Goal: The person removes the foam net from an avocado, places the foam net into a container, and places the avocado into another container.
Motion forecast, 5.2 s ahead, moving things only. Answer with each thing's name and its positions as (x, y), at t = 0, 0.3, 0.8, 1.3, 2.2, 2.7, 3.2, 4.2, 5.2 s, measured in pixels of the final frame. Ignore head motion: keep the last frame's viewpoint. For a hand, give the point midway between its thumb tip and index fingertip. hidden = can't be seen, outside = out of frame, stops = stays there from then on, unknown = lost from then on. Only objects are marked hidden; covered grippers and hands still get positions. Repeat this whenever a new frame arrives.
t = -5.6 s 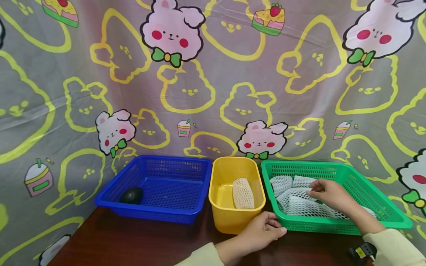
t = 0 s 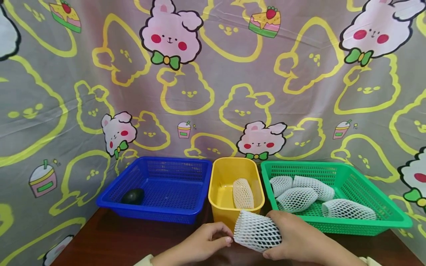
dark green avocado: (262, 233) (254, 241) (244, 245) (239, 248) stops
white foam net: (257, 232) (249, 239) (239, 244) (234, 247) (234, 247) (234, 246) (238, 248) stops
left hand: (232, 241) (222, 241) (215, 241) (214, 244) (218, 240) (221, 243) (222, 247) (228, 252) (225, 250)
right hand: (263, 239) (254, 246) (242, 250) (239, 254) (238, 253) (239, 252) (246, 252) (249, 256) (253, 258)

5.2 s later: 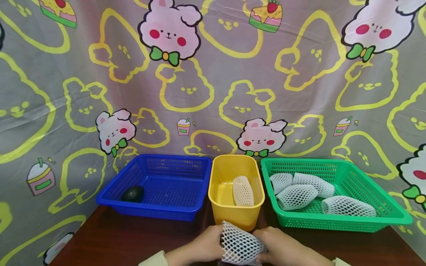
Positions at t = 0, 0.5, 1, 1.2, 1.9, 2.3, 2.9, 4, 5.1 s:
dark green avocado: (240, 246) (237, 242) (230, 239) (229, 239) (226, 239) (222, 239) (217, 235) (211, 236) hidden
white foam net: (241, 245) (243, 243) (244, 242) (244, 242) (244, 243) (248, 243) (256, 238) (232, 184) (224, 178)
left hand: (225, 248) (228, 244) (226, 240) (225, 240) (224, 240) (221, 239) (213, 236) (207, 236) unknown
right hand: (253, 256) (255, 250) (258, 247) (253, 246) (249, 246) (254, 246) (263, 241) (245, 184) (232, 178)

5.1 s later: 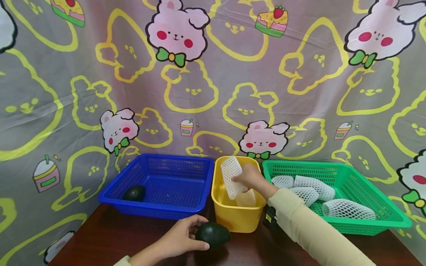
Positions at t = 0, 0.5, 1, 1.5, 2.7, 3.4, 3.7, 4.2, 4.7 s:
dark green avocado: hidden (211, 234) (211, 235) (211, 235) (206, 231) (186, 207) (176, 195) (160, 180) (153, 181)
white foam net: (234, 178) (230, 183) (230, 186) (229, 190) stops
right hand: (235, 179) (232, 186) (231, 188) (230, 190) (231, 178) (218, 187) (208, 196) (196, 216) (195, 218)

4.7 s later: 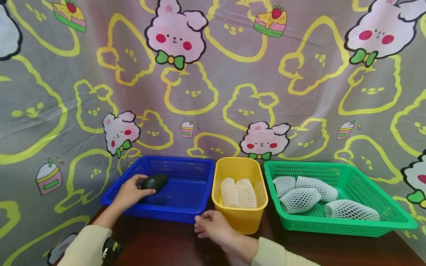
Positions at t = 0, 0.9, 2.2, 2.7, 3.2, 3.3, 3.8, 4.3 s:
dark green avocado: (154, 183) (153, 193) (156, 198) stops
left hand: (151, 185) (150, 194) (151, 200) unknown
right hand: (195, 220) (197, 212) (196, 212) (196, 212) (196, 212) (196, 212) (198, 217) (204, 221)

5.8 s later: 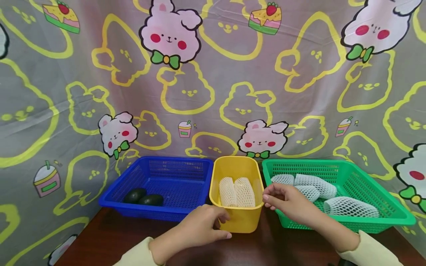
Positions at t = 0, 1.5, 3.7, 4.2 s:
left hand: (230, 231) (287, 225) (286, 218) (286, 218)
right hand: (263, 198) (330, 187) unknown

